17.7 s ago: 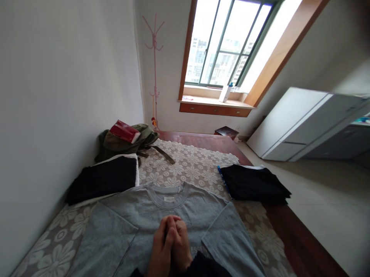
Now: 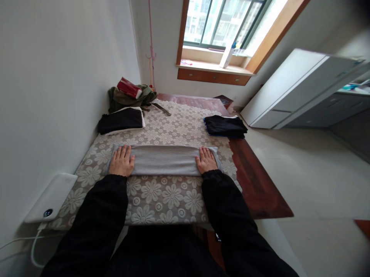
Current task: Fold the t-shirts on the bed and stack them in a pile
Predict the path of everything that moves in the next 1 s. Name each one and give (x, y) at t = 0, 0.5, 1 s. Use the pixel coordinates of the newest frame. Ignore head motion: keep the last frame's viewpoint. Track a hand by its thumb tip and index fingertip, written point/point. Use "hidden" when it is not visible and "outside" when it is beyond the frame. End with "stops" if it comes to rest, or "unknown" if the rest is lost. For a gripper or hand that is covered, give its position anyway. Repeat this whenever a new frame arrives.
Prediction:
left hand: (131, 157)/(129, 147) (153, 156)/(153, 146) (152, 156)/(152, 147)
right hand: (199, 157)/(201, 149) (182, 155)/(182, 146) (186, 155)/(188, 146)

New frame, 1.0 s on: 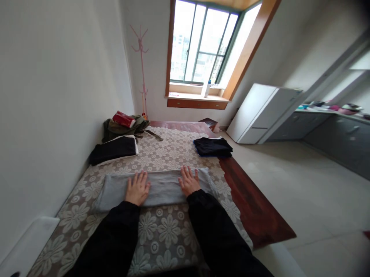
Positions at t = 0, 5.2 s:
left hand: (145, 183)/(145, 173) (148, 173)/(160, 167)

